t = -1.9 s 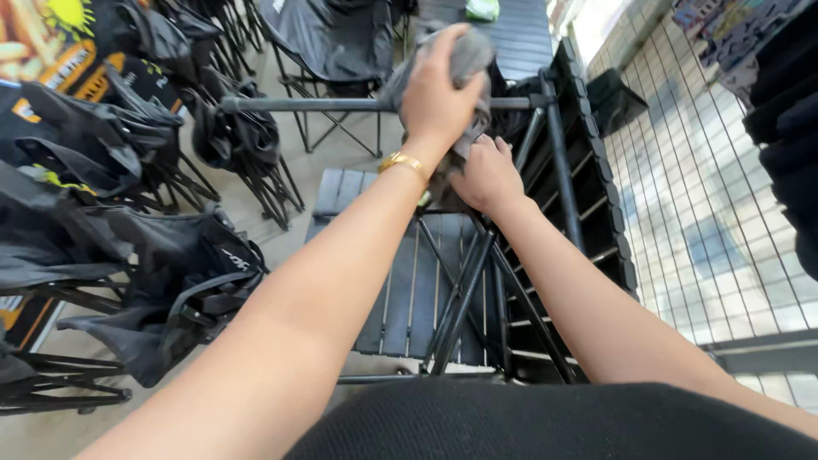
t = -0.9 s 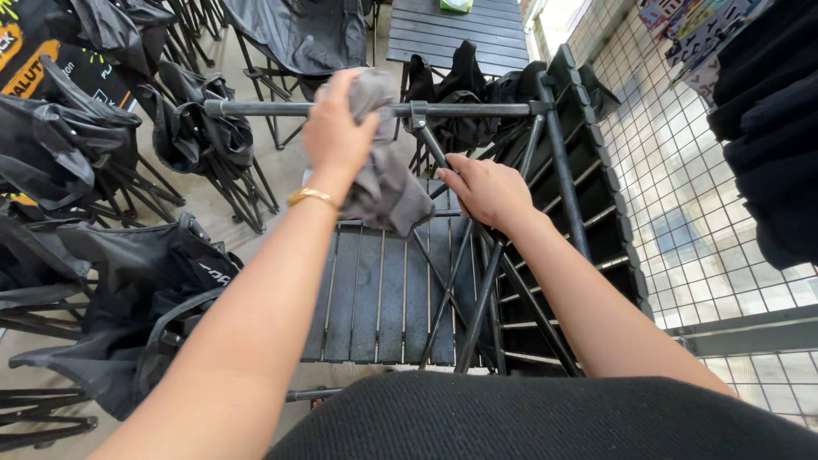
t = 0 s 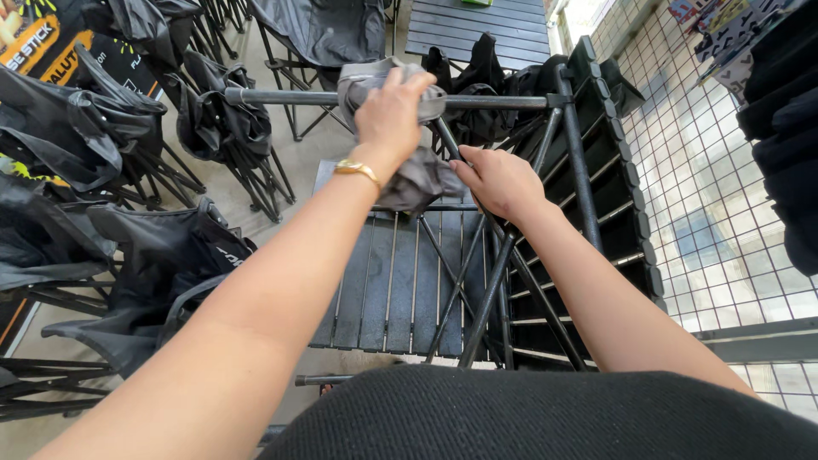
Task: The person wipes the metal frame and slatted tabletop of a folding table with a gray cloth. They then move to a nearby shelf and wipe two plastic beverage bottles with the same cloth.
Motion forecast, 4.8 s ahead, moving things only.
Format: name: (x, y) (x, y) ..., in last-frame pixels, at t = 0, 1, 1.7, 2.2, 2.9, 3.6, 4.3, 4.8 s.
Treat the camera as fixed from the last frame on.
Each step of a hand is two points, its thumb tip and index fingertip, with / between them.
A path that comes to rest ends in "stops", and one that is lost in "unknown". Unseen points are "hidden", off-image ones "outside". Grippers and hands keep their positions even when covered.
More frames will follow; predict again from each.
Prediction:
gray cloth: (403, 138) (266, 142) (442, 138) (299, 119) (206, 270) (465, 355) (490, 357) outside
black slatted folding table: (543, 243) (542, 244) (546, 247) (544, 247) (536, 247) (539, 266) (536, 262) (541, 270)
left hand: (409, 123)/(432, 80) (245, 92)/(209, 81) (438, 147)/(460, 101) (275, 132)/(284, 87) (164, 216)/(175, 204) (492, 354)/(466, 298) (497, 311)/(484, 299) outside/(184, 369)
right hand: (455, 165)/(469, 170) (456, 163)/(469, 169) (465, 179)/(471, 153) (464, 181)/(470, 154) (667, 239)/(689, 216) (619, 307)/(608, 287) (588, 419)/(589, 418) (606, 423)/(621, 416)

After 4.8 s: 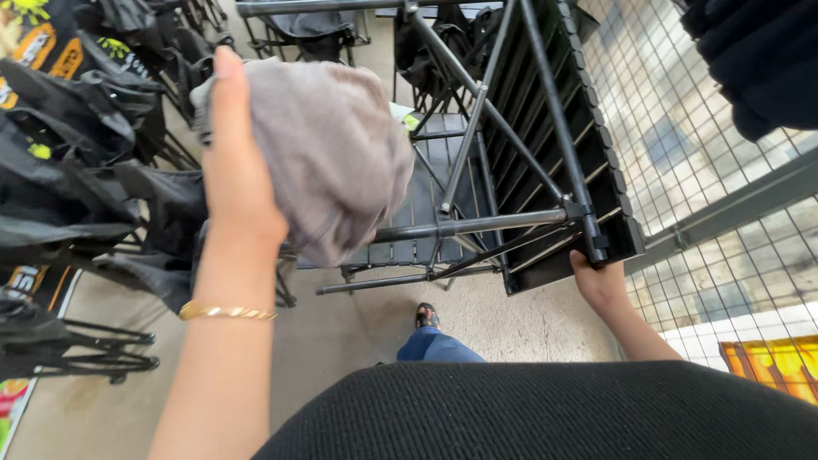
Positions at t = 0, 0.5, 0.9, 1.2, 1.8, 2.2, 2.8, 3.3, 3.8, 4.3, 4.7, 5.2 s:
gray cloth: (322, 153) (361, 309) (359, 242) (356, 115) (344, 76) (454, 137) (453, 61) (417, 46) (487, 93) (448, 40) (454, 50) (429, 164)
black slatted folding table: (511, 141) (505, 142) (517, 130) (537, 112) (526, 95) (523, 94) (521, 69) (507, 111) (523, 128) (529, 118) (526, 119) (507, 119)
left hand: (226, 70)/(279, 71) (368, 255)/(380, 269) (340, 200)/(358, 199) (333, 61)/(360, 64) (432, 62)/(412, 42) (446, 85)/(435, 79) outside outside (499, 113)/(500, 46) (514, 49)/(537, 14) (492, 83)/(514, 59) (442, 139)/(450, 115)
right hand: (574, 252)/(586, 249) (562, 258)/(579, 264) (585, 233)/(594, 218) (622, 126)/(619, 132) outside/(606, 7) outside (588, 63)/(569, 15) (551, 75)/(542, 48) (564, 78)/(550, 45) (573, 90)/(558, 46) (567, 85)/(553, 48) (554, 80)/(541, 42)

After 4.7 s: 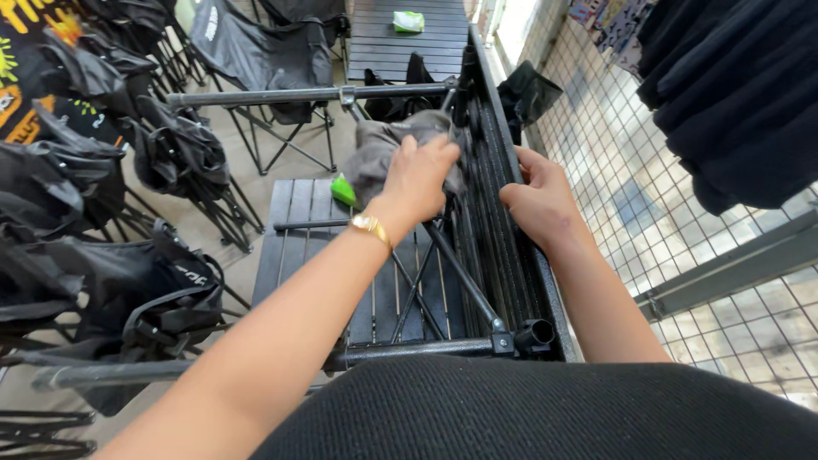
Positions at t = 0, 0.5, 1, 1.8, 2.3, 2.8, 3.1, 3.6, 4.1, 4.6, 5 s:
gray cloth: (390, 151) (351, 302) (430, 144) (392, 149) (345, 279) (394, 203) (381, 145) (403, 175) (381, 208) (416, 229) (408, 264)
black slatted folding table: (467, 224) (449, 219) (471, 230) (464, 230) (464, 224) (455, 223) (458, 222) (459, 221) (464, 225) (470, 230) (465, 221)
left hand: (432, 181)/(452, 157) (363, 275)/(373, 244) (451, 155)/(465, 107) (418, 173)/(435, 125) (352, 245)/(363, 212) (396, 157)/(373, 134) (371, 111)/(336, 101) (382, 142)/(403, 145) (393, 190)/(370, 168) (465, 234)/(442, 208) (503, 309)/(493, 267)
right hand: (502, 194)/(486, 154) (490, 185)/(474, 145) (504, 143)/(509, 113) (491, 147)/(495, 108) (495, 137)/(483, 107) (495, 141)/(490, 98) (511, 152)/(500, 109) (500, 144)/(491, 102) (494, 139)/(487, 101) (478, 120)/(477, 104) (474, 120)/(472, 111)

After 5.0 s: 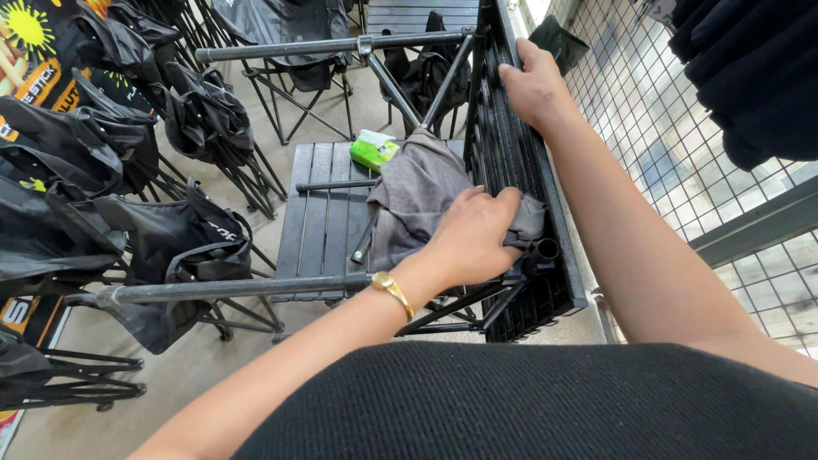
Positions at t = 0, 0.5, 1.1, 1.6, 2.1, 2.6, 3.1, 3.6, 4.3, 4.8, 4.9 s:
gray cloth: (428, 204) (425, 216) (279, 155) (437, 184) (410, 213) (77, 227) (408, 242) (381, 267) (151, 288) (254, 303) (256, 294)
black slatted folding table: (486, 172) (480, 168) (486, 173) (495, 178) (490, 178) (495, 182) (481, 176) (464, 183) (462, 180) (471, 175) (467, 175)
left hand: (518, 250)/(511, 210) (493, 262)/(495, 209) (274, 110)/(257, 103) (445, 162)/(441, 108) (417, 236)/(414, 178) (12, 164)/(9, 113) (467, 297)/(489, 249) (371, 320)/(400, 302) (173, 281)/(136, 257) (344, 275)/(316, 242) (285, 281)/(257, 250)
right hand: (502, 66)/(501, 58) (502, 65)/(503, 50) (524, 129)/(553, 84) (542, 156)/(550, 89) (547, 155)/(546, 85) (543, 148)/(557, 89) (528, 149)/(531, 87) (514, 171)/(519, 92) (526, 161)/(532, 89) (532, 162)/(521, 88) (532, 163)/(527, 89)

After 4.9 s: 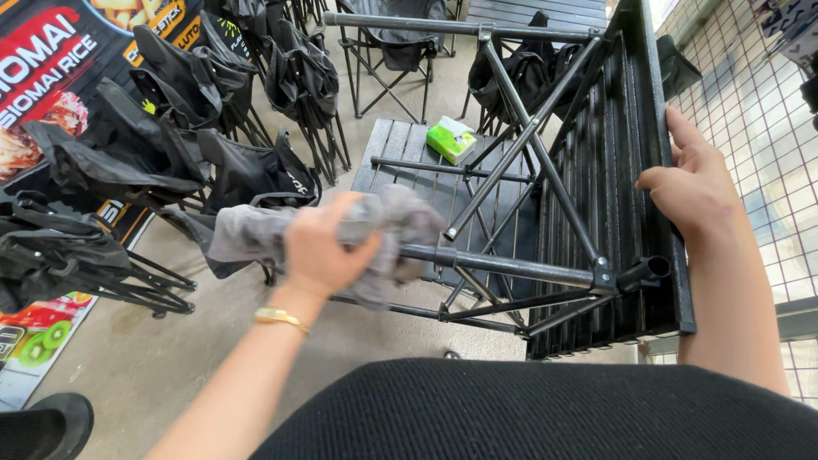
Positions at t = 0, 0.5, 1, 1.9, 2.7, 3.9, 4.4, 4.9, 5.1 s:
gray cloth: (351, 236) (269, 255) (247, 201) (521, 86) (546, 208) (534, 230) (516, 187) (433, 143) hidden
black slatted folding table: (569, 179) (566, 192) (580, 206) (590, 205) (622, 211) (589, 220) (575, 214) (543, 183) (509, 162)
left hand: (378, 232)/(363, 197) (237, 208)/(230, 215) (206, 157)/(176, 144) outside (717, 261)/(656, 231) (676, 280)/(640, 273) (671, 220)/(645, 219) (610, 114)/(609, 125) (537, 52)/(543, 67)
right hand: (646, 181)/(659, 107) (645, 201)/(651, 119) (660, 226)/(682, 153) (655, 228)/(661, 170) (795, 238)/(722, 218) (590, 343)/(563, 351) (577, 336)/(551, 346) (561, 317)/(533, 332) (562, 302)/(532, 320)

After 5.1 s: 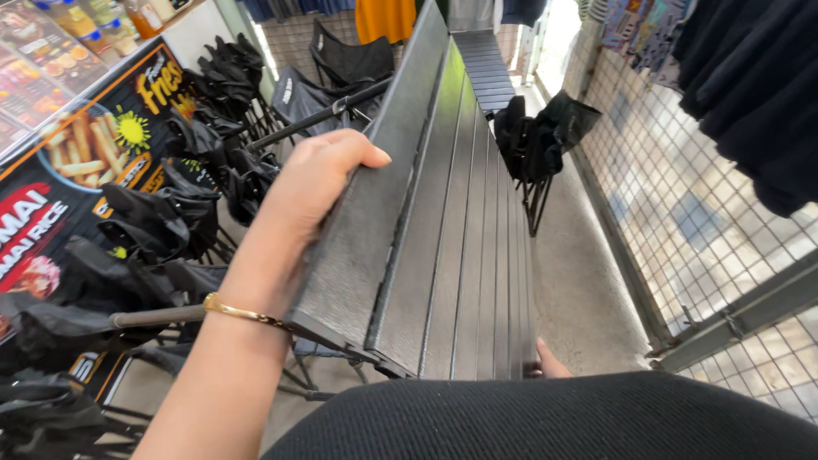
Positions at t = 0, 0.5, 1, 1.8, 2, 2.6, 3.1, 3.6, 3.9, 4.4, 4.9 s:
black slatted folding table: (428, 230) (330, 240) (203, 350) outside outside outside outside outside outside outside outside
left hand: (371, 155)/(382, 163) (119, 198)/(128, 181) outside outside outside outside outside outside outside outside outside
right hand: (541, 342)/(523, 371) (513, 285)/(516, 308) (417, 249)/(419, 271) (280, 359)/(307, 363) (250, 373)/(280, 375) (222, 404)/(253, 402) (175, 434)/(206, 429) (197, 437)/(226, 442) (193, 456)/outside outside outside

